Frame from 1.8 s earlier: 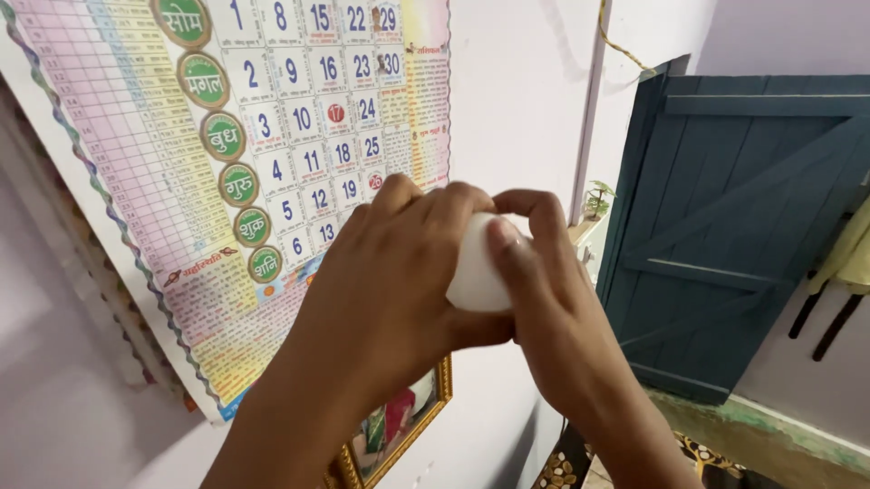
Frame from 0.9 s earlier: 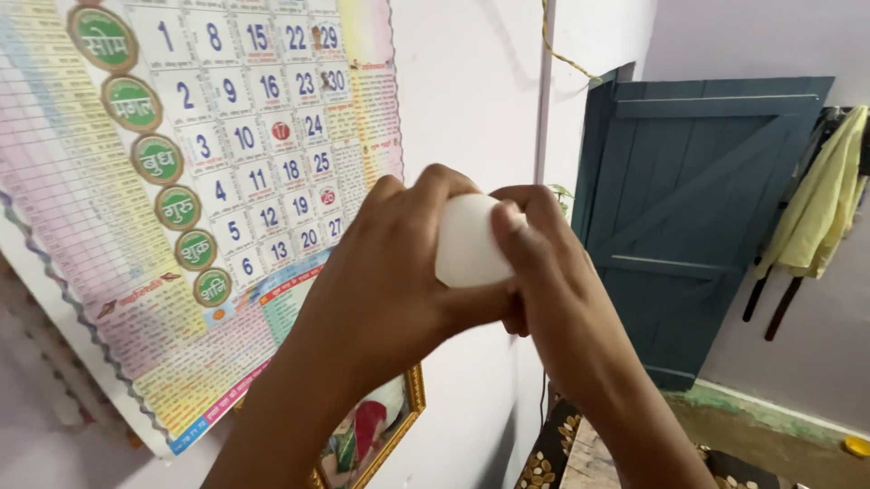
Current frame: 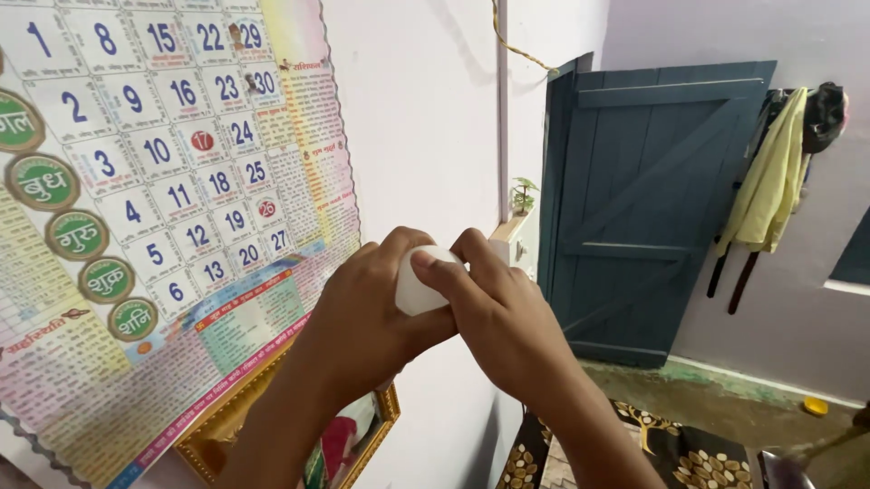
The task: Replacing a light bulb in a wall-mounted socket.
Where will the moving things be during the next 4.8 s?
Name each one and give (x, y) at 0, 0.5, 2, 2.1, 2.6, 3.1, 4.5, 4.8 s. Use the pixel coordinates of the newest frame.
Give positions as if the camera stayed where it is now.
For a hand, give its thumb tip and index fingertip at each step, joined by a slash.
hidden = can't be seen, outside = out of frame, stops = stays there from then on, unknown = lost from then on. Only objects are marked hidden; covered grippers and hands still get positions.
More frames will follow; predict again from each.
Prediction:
white LED light bulb: (427, 288) (421, 312) (415, 276) (419, 273) (426, 204) (426, 244) outside outside
left hand: (472, 311)/(433, 256) (421, 260)/(423, 240) (469, 276)/(434, 222) (472, 274)/(434, 216) (456, 248)/(428, 122) (451, 199)/(431, 170) outside unknown
right hand: (430, 253)/(449, 288) (443, 244)/(438, 258) (445, 226)/(430, 222) (441, 227)/(430, 221) (388, 247)/(427, 154) (463, 165)/(431, 113) outside outside

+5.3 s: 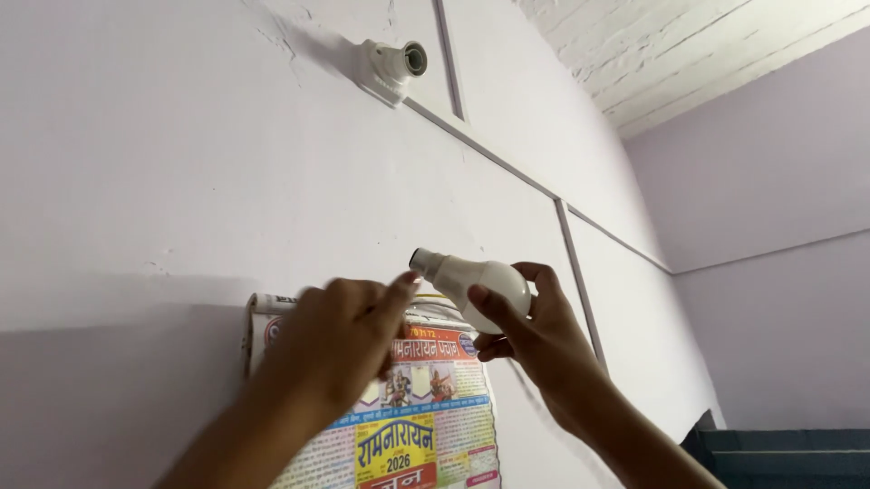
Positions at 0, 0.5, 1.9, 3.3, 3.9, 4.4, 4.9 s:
white LED light bulb: (476, 288) (421, 293) (442, 332) (433, 381) (455, 388) (469, 397) (516, 437)
left hand: (419, 279)/(383, 362) (448, 301)/(455, 324) (446, 350)/(459, 362) (418, 385)/(442, 389) (454, 388)/(449, 388) (468, 387)/(486, 403) (538, 437)/(552, 457)
right hand: (471, 290)/(504, 279) (483, 273)/(433, 305) (491, 311)/(443, 347) (475, 360)/(431, 383) (505, 369)/(444, 421) (506, 366)/(454, 436) (551, 415)/(535, 401)

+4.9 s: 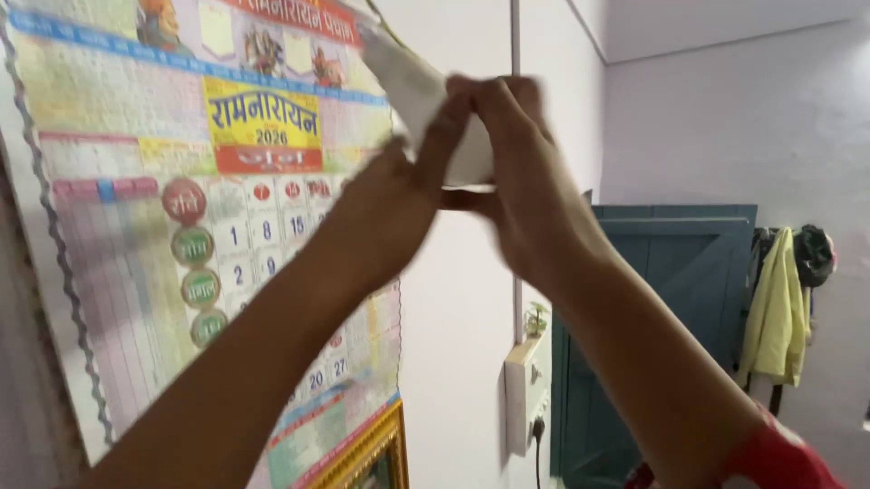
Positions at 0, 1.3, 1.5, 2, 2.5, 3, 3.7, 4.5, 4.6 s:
white LED light bulb: (432, 114) outside outside (437, 483) outside outside outside outside outside
left hand: (462, 94)/(468, 148) outside/(452, 399) outside/(440, 375) outside/(426, 352) outside/(438, 371) outside/(454, 378) outside/(451, 377) outside/(454, 382) outside/(450, 379)
right hand: (482, 82)/(461, 88) outside/(436, 434) outside/(437, 441) (444, 482)/(439, 425) outside/(439, 438) (452, 459)/(461, 441) (448, 469)/(452, 433) (449, 480)/(443, 436) (456, 446)/(448, 433)

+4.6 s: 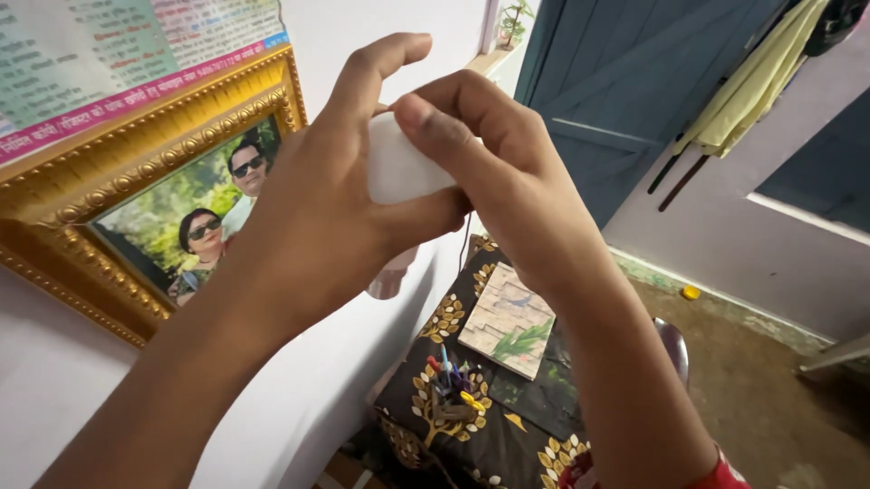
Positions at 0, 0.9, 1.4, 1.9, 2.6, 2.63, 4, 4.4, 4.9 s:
white LED light bulb: (406, 179) (415, 156) (424, 182) (424, 208) (416, 241) (414, 240) (497, 369) (500, 374) (515, 376)
pink floral cloth: hidden hidden hidden (554, 437) (554, 437) (554, 437) (591, 381) (570, 398) (585, 392)
left hand: (462, 208)/(416, 37) (473, 192)/(427, 29) (474, 216)/(435, 64) (477, 245)/(434, 98) (469, 266)/(422, 136) (469, 268)/(422, 139) (516, 385)/(508, 338) (520, 390)/(508, 345) (538, 389)/(520, 340)
right hand: (417, 109)/(407, 123) (409, 113)/(409, 101) (409, 155)/(415, 129) (410, 172)/(421, 158) (398, 213)/(411, 193) (399, 220)/(410, 192) (577, 393)/(577, 384) (567, 436)/(580, 424) (595, 397)/(601, 397)

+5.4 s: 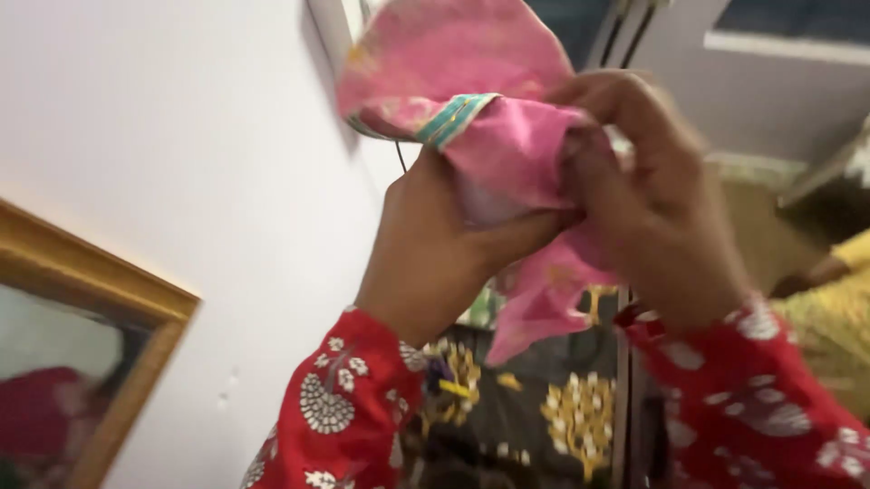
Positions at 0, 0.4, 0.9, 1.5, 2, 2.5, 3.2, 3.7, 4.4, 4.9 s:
white LED light bulb: (492, 204) outside hidden hidden hidden hidden hidden hidden outside outside

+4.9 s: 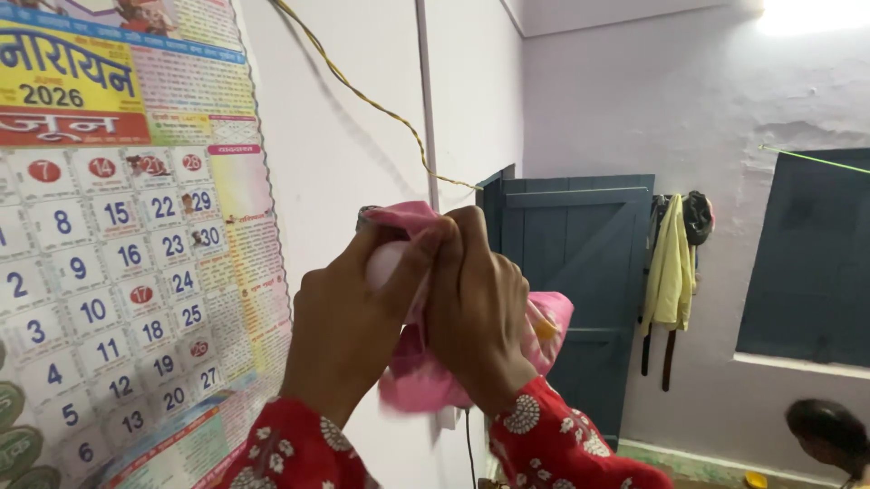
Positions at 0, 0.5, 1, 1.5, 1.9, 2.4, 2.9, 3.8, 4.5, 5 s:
white LED light bulb: (389, 269) (391, 300) (402, 342) (365, 296) (440, 341) (396, 249) (398, 225) outside (347, 227) hidden
pink floral cloth: (421, 353) (427, 401) (471, 392) (492, 356) (494, 359) (428, 313) (447, 345) outside hidden hidden
left hand: (429, 237)/(407, 243) (463, 305)/(419, 271) (403, 304)/(405, 294) (378, 302)/(345, 254) (477, 369)/(413, 303) (377, 249)/(341, 242) (340, 210)/(401, 218) (485, 487)/outside (276, 246)/(349, 241) unknown
right hand: (450, 224)/(444, 240) (428, 265)/(427, 278) (440, 329)/(443, 320) (537, 262)/(507, 272) (545, 260)/(462, 273) (454, 257)/(412, 258) (452, 187)/(460, 217) (573, 487)/(594, 464) (304, 274)/(367, 170) unknown

